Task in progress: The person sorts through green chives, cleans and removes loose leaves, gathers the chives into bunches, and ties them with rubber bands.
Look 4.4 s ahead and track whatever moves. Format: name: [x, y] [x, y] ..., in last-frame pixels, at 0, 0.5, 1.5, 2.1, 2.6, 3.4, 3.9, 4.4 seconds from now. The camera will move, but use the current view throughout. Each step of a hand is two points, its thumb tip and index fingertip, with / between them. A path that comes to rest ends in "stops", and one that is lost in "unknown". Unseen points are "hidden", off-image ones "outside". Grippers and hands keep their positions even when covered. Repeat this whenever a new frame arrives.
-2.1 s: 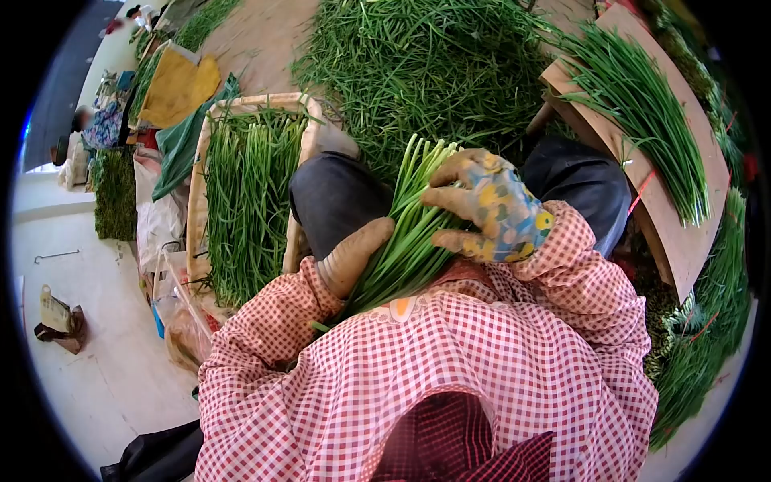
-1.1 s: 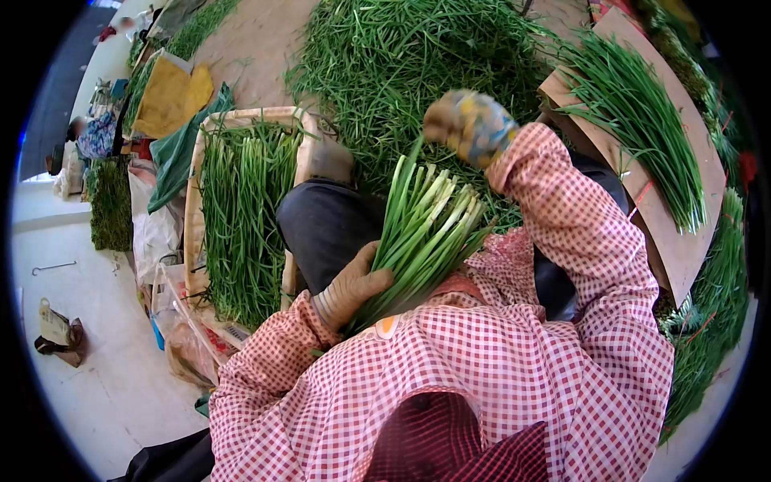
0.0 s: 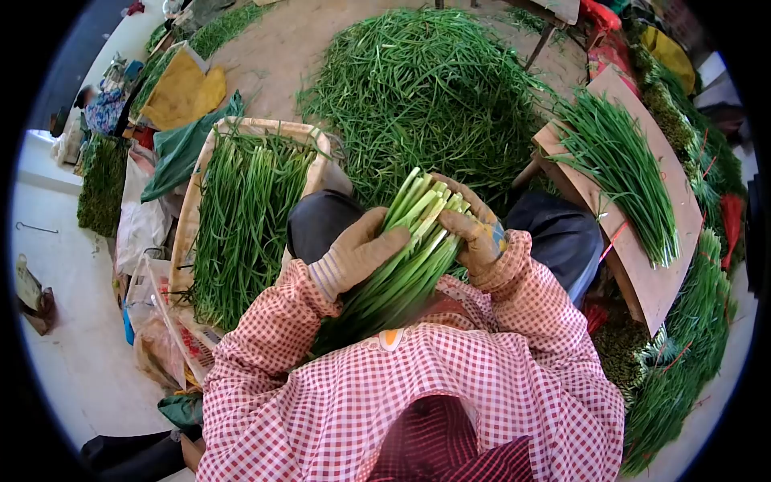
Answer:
bunch of green chives: [398, 265] [432, 268] [410, 143] [359, 111] [382, 107] [406, 170] [418, 173] [452, 160]
left hand: [407, 242]/[405, 222] [418, 242]/[426, 233] [372, 145]/[487, 156] [372, 144]/[415, 116] [391, 102]/[414, 78] [395, 170]/[424, 150] [407, 163]/[430, 138] [441, 214]/[477, 161]
right hand: [446, 213]/[435, 178] [478, 258]/[460, 167] [494, 121]/[481, 30] [381, 270]/[338, 263] [460, 329]/[449, 298] outside [508, 175]/[476, 169] [526, 209]/[482, 192]

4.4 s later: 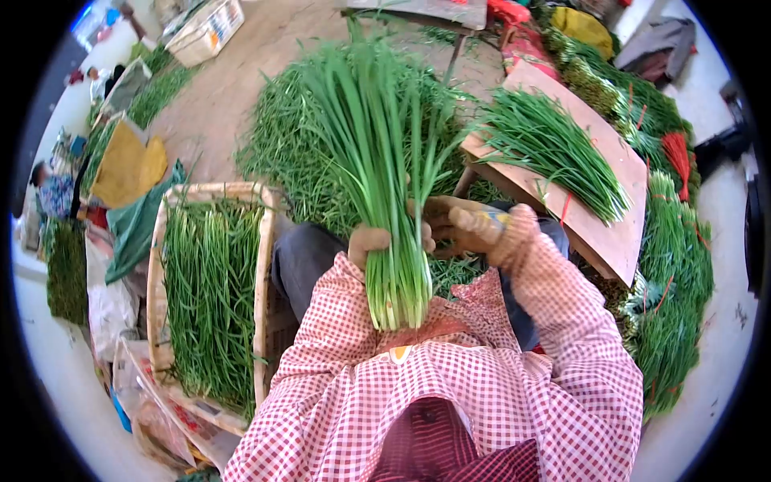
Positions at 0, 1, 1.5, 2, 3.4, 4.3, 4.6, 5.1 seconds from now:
bunch of green chives: [385, 187] [681, 224] [617, 125] [492, 141] [550, 148] [567, 144] [566, 153] [562, 146]
left hand: [387, 237]/[409, 181] [661, 225]/[659, 235] [618, 172]/[620, 164] [487, 141]/[511, 128] [538, 82]/[514, 48] [587, 195]/[603, 167] [587, 201]/[605, 164] [585, 198]/[603, 160]
right hand: [461, 211]/[421, 209] [659, 225]/[671, 213] [625, 154]/[625, 129] [558, 175]/[528, 169] [604, 205]/[607, 184] [604, 197]/[607, 187] [588, 274]/[590, 264] [598, 201]/[617, 167]

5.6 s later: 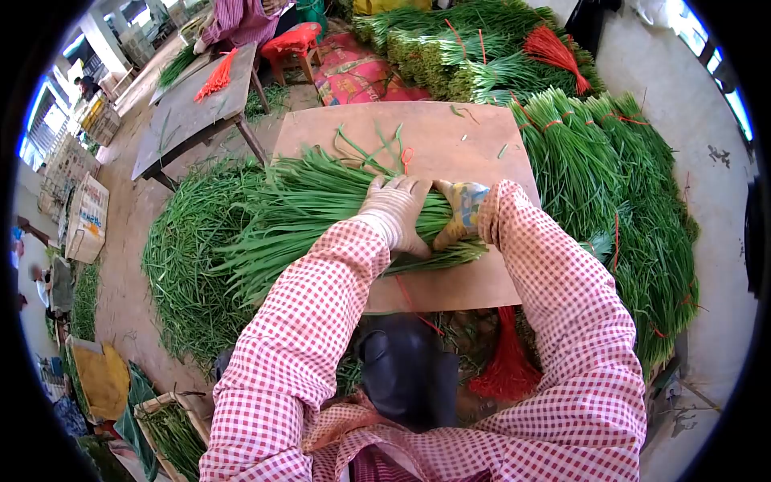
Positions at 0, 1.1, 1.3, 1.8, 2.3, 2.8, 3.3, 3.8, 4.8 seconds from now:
bunch of green chives: [349, 217] [347, 219] [344, 220] [349, 220] [349, 219] [356, 223] [349, 224] [340, 227] [340, 232]
red tie string: [406, 293] [406, 293] [403, 171] [421, 182] [405, 296] [411, 290] [446, 260] [437, 225] [403, 248]
left hand: [424, 254]/[421, 180] [422, 261]/[415, 197] stops
right hand: [440, 246]/[435, 191] [414, 156]/[427, 154] [409, 158]/[416, 155] [435, 174]/[438, 165] [433, 293]/[425, 275] [424, 309]/[416, 303] [435, 281]/[432, 274] [439, 235]/[445, 182] [416, 265]/[416, 264]

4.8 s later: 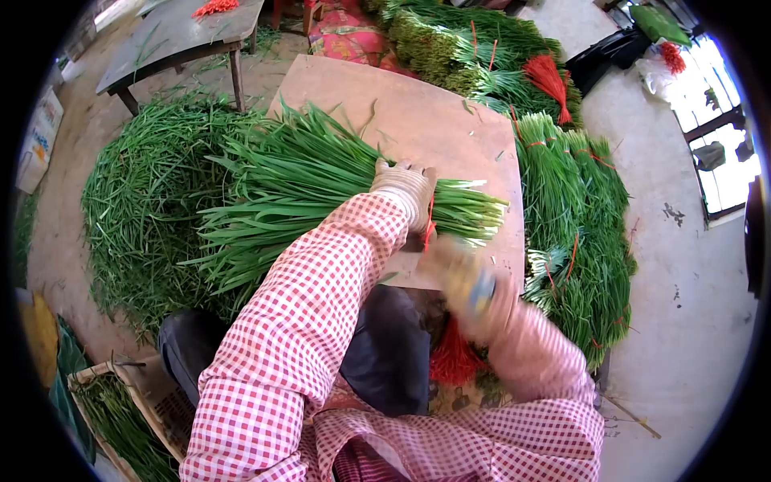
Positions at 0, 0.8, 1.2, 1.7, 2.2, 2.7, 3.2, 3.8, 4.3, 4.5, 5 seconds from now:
bunch of green chives: [343, 193] [352, 193] [370, 196] [380, 204] [409, 220] [405, 227] [543, 122] [331, 174] [369, 215] [361, 214] [350, 209]
red tie string: [429, 223] [435, 237] [468, 245] [425, 244] [417, 253] [412, 265] hidden hidden [427, 229] [426, 248] [419, 242]
left hand: [432, 231]/[426, 174] [419, 232]/[436, 173] [418, 254]/[428, 200] [395, 248]/[436, 196] [442, 306]/[407, 265] [425, 306]/[411, 268] [516, 285]/[490, 152] [167, 176]/[206, 145] [323, 171]/[293, 89] [429, 266]/[451, 191] [413, 255]/[440, 188]
right hand: [440, 242]/[434, 240] [433, 274]/[428, 278] [524, 203]/[511, 205] [453, 230]/[455, 191] [423, 263]/[415, 252] [412, 283]/[414, 253] [496, 266]/[496, 176] [423, 237]/[419, 174] [455, 246]/[470, 166] [446, 274]/[463, 197] [457, 247]/[470, 189]

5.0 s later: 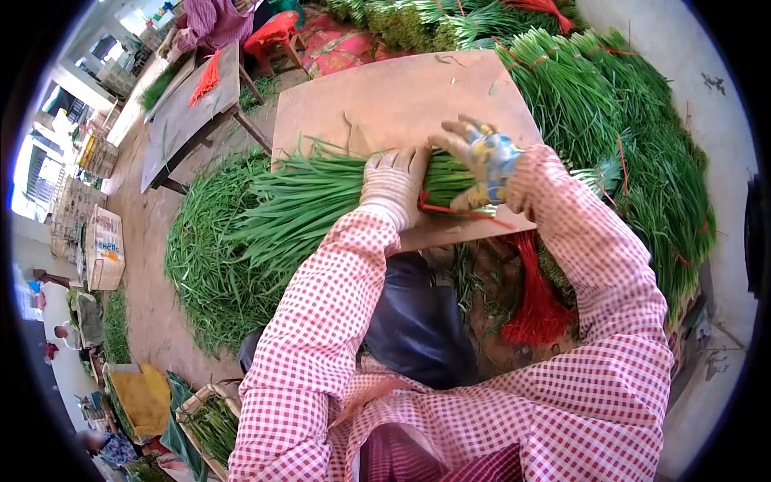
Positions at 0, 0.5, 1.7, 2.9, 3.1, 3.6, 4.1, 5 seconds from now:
bunch of green chives: [349, 196] [354, 199] [380, 207] [370, 192] [378, 194] [343, 227] [203, 337] [192, 355]
red tie string: [425, 202] [427, 220] [430, 259] [403, 206] [399, 211] [351, 241] [220, 349] [193, 360]
left hand: [423, 217]/[421, 145] [420, 224]/[418, 156] [456, 246]/[459, 177] [399, 268]/[405, 232] [393, 257]/[385, 244] [353, 270]/[375, 240] [194, 355]/[212, 331] [176, 373]/[183, 352]
right hand: [459, 194]/[442, 133] [433, 250]/[430, 256] [425, 307]/[421, 299] [470, 265]/[466, 206] [496, 199]/[480, 165] [391, 299]/[375, 221] [276, 379]/[260, 327] [335, 394]/[330, 382]

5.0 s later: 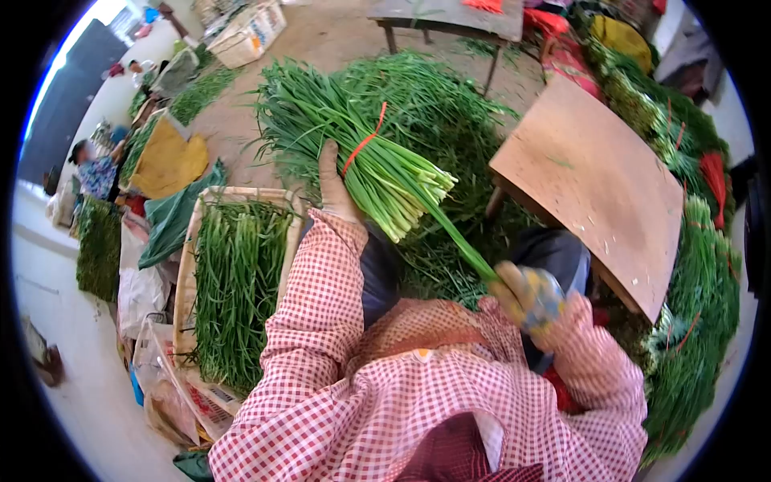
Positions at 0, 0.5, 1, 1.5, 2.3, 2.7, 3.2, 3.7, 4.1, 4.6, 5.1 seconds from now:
bunch of green chives: [355, 147] [345, 131] [377, 135] [397, 138] [270, 109] [361, 136] [392, 136] [355, 127] [402, 143] [387, 132] [225, 177]
red tie string: [360, 151] [358, 139] [391, 141] [423, 161] [274, 104] [371, 144] [407, 147] [359, 128] [410, 143] [406, 149] [234, 183]
left hand: [330, 141]/[355, 136] [322, 122]/[356, 118] [363, 126]/[387, 121] [396, 138]/[415, 132] [247, 102]/[281, 97] [328, 130]/[374, 123] [375, 127]/[400, 123] [329, 118]/[356, 113] [374, 128]/[412, 126] [373, 128]/[397, 124] [198, 195]/[224, 168]
right hand: [496, 292]/[500, 280] [459, 220]/[449, 187] [508, 323]/[513, 304] [479, 218]/[483, 212] [522, 327]/[525, 315] [454, 213]/[452, 187] [478, 231]/[490, 206] [508, 291]/[509, 274] [483, 240]/[473, 221] [505, 251]/[499, 243] [520, 281]/[526, 282]

